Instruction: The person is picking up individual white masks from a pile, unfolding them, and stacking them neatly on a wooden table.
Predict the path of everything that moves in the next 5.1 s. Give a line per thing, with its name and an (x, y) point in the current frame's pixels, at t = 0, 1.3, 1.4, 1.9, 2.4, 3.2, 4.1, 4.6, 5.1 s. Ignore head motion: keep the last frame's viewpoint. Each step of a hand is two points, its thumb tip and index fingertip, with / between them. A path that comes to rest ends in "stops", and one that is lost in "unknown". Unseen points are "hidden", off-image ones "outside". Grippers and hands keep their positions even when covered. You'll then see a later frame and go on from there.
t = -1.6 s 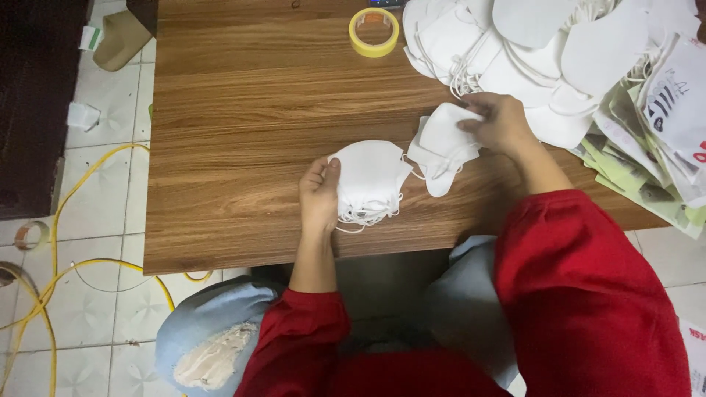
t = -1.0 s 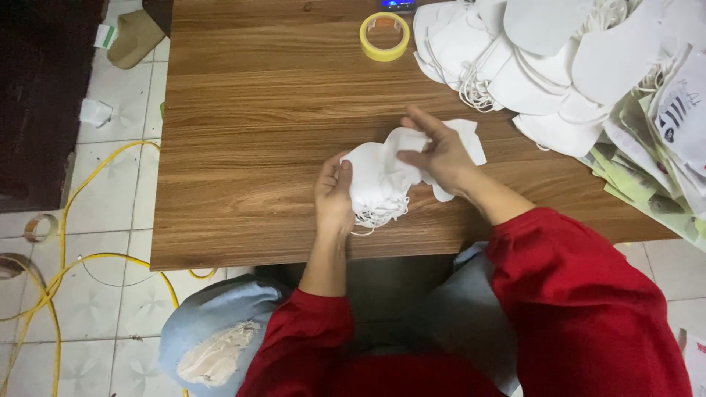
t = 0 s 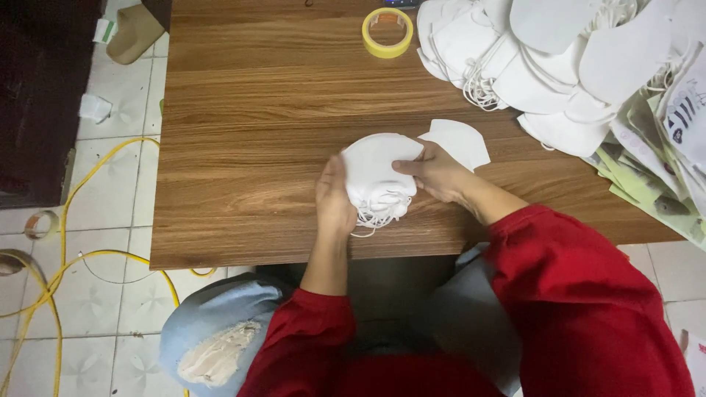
stack of white masks: (379, 187) (381, 188) (380, 195) (381, 185) (383, 181) (372, 181) (372, 181) (407, 161) (465, 132)
white folded mask: (457, 141) (426, 146) (407, 160) (384, 179) hidden hidden hidden hidden hidden
white folded mask: (450, 183) (450, 183) (450, 183) (454, 154) (456, 140) (404, 194) (302, 152) (295, 156) (372, 181)
left hand: (337, 158)/(344, 154) (357, 162)/(366, 157) (357, 160)/(369, 158) (356, 164)/(363, 164) (346, 162)/(356, 152) (367, 168)/(376, 158) (266, 164)/(281, 148) (254, 164)/(260, 155) (345, 164)/(352, 161)
right hand: (400, 167)/(395, 150) (446, 125)/(449, 124) (424, 142)/(428, 135) (453, 136)/(461, 118) (458, 135)/(463, 122) (396, 176)/(401, 166) (508, 68)/(510, 62) (401, 179)/(384, 143) (464, 147)/(477, 114)

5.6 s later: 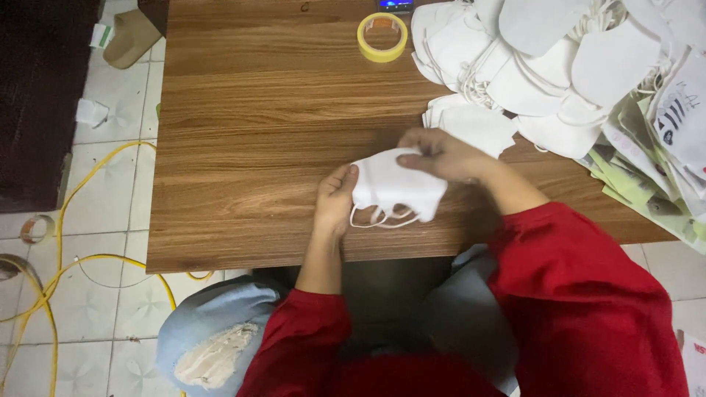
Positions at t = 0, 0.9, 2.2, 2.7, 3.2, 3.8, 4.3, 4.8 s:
white folded mask: (406, 183) (392, 188) hidden hidden hidden hidden hidden hidden
white folded mask: hidden hidden hidden hidden hidden (455, 128) (406, 182) (398, 190)
left hand: (351, 168)/(359, 165) (361, 171)/(368, 166) (358, 165)/(367, 161) (356, 169)/(369, 164) (357, 169)/(364, 164) (352, 167)/(358, 162) (358, 168)/(365, 161) (368, 175)/(374, 167)
right hand: (402, 167)/(399, 160) (388, 167)/(387, 162) (392, 165)/(394, 157) (387, 167)/(390, 160) (403, 144)/(403, 139) (459, 127)/(464, 112) (399, 167)/(401, 154) (388, 178)/(392, 163)

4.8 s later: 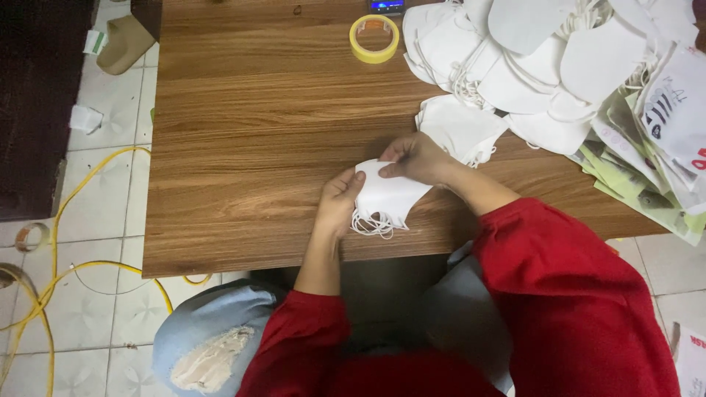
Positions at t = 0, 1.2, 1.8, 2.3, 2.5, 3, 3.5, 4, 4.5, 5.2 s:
neat stack of white masks: (385, 196) (379, 189) (365, 188) (370, 192) (376, 193) (383, 193) (385, 193) (384, 187) (383, 187) (377, 194)
white folded mask: hidden (446, 125) (414, 181) (400, 177) (391, 185) (392, 188) (390, 188) hidden hidden hidden
white folded mask: hidden hidden hidden hidden hidden hidden hidden (449, 128) (448, 128) (390, 182)
left hand: (361, 176)/(367, 168) (350, 172)/(355, 167) (347, 170)/(353, 164) (351, 171)/(355, 163) (351, 169)/(357, 163) (350, 171)/(360, 166) (359, 175)/(363, 167) (351, 172)/(354, 165) stops
right hand: (381, 179)/(384, 164) (434, 142)/(446, 124) (407, 163)/(400, 157) (394, 163)/(394, 154) (389, 169)/(390, 164) (383, 173)/(386, 169) (379, 174)/(384, 167) (453, 131)/(465, 113) (461, 120)/(462, 109) (393, 166)/(394, 160)

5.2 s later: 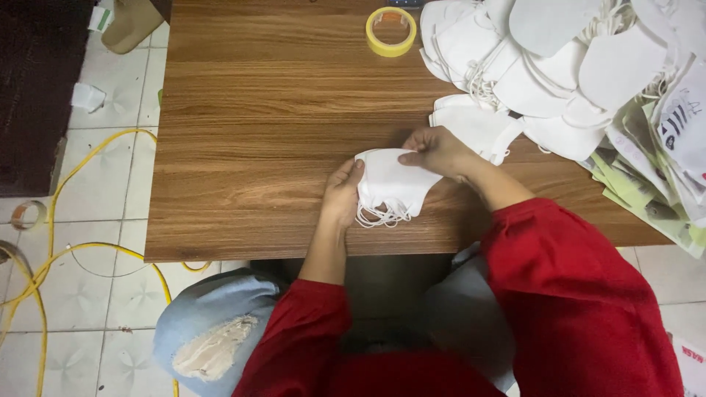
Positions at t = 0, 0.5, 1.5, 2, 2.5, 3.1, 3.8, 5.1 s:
neat stack of white masks: (384, 190) (391, 188) (393, 180) (392, 179) (390, 178) (386, 182) (397, 181) (393, 180)
white folded mask: hidden hidden (459, 126) (457, 127) (457, 125) (404, 179) (401, 178) hidden
left hand: (359, 162)/(364, 156) (371, 170)/(369, 159) (376, 175)/(377, 156) (375, 174)/(381, 162) (374, 174)/(379, 161) (374, 166)/(376, 162) (366, 163)/(371, 162) (363, 162)/(367, 162)
right hand: (402, 162)/(404, 156) (395, 165)/(399, 160) (464, 134)/(478, 111) (474, 134)/(473, 113) (468, 125)/(469, 109) (404, 176)/(402, 163) (459, 134)/(476, 112) (471, 125)/(470, 112)

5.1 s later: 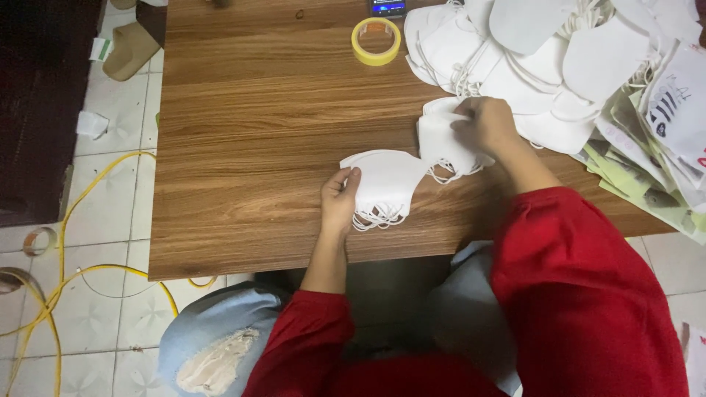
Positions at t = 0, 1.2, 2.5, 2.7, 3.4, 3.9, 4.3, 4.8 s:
white folded mask: (449, 137) (398, 176) (395, 186) (392, 182) hidden hidden hidden hidden
white folded mask: hidden hidden hidden hidden (442, 139) (451, 115) (412, 169) (403, 178)
right hand: (460, 127)/(458, 115) (404, 160)/(400, 151) (393, 170)/(392, 162) (419, 153)/(411, 134) (459, 135)/(466, 102) (482, 102)/(483, 86) (424, 145)/(422, 143) (414, 159)/(413, 155)

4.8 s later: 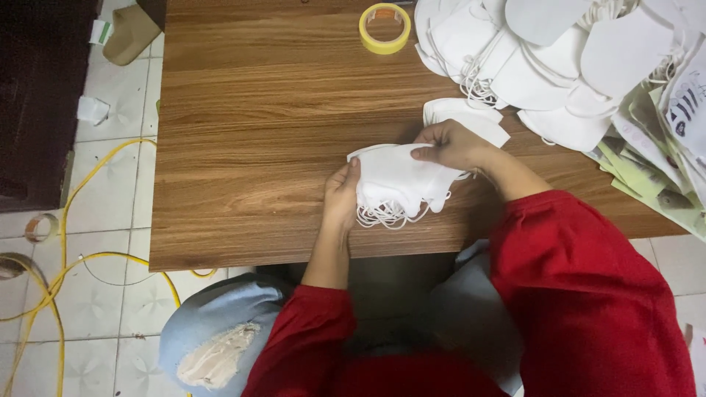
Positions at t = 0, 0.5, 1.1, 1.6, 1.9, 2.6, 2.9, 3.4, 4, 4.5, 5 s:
neat stack of white masks: (382, 187) (383, 186) (374, 180) (388, 186) (391, 180) (375, 170) (373, 171) (375, 176) (358, 164) (364, 168) (367, 166)
white folded mask: (406, 174) (408, 172) (421, 163) (397, 182) hidden hidden hidden hidden hidden hidden hidden
white folded mask: hidden hidden hidden hidden (452, 129) (452, 130) (438, 131) (398, 177) (351, 156) hidden hidden
white folded mask: hidden hidden hidden hidden hidden hidden hidden hidden (450, 127) (450, 127) (453, 109)
left hand: (351, 162)/(364, 164) (360, 165)/(365, 164) (353, 161)/(359, 160) (369, 167)/(367, 164) (367, 165)/(366, 163) (340, 158)/(343, 152) (344, 161)/(347, 152) (360, 161)/(363, 153) (318, 154)/(320, 144) (330, 157)/(332, 150) (335, 159)/(339, 150)
right hand: (417, 155)/(416, 151) (419, 150)/(417, 146) (421, 140)/(417, 136) (393, 166)/(391, 159) (458, 122)/(455, 107) (470, 131)/(471, 115) (446, 116)/(449, 108) (396, 164)/(398, 155) (454, 134)/(464, 109) (452, 137)/(464, 110) (458, 95)/(464, 88)

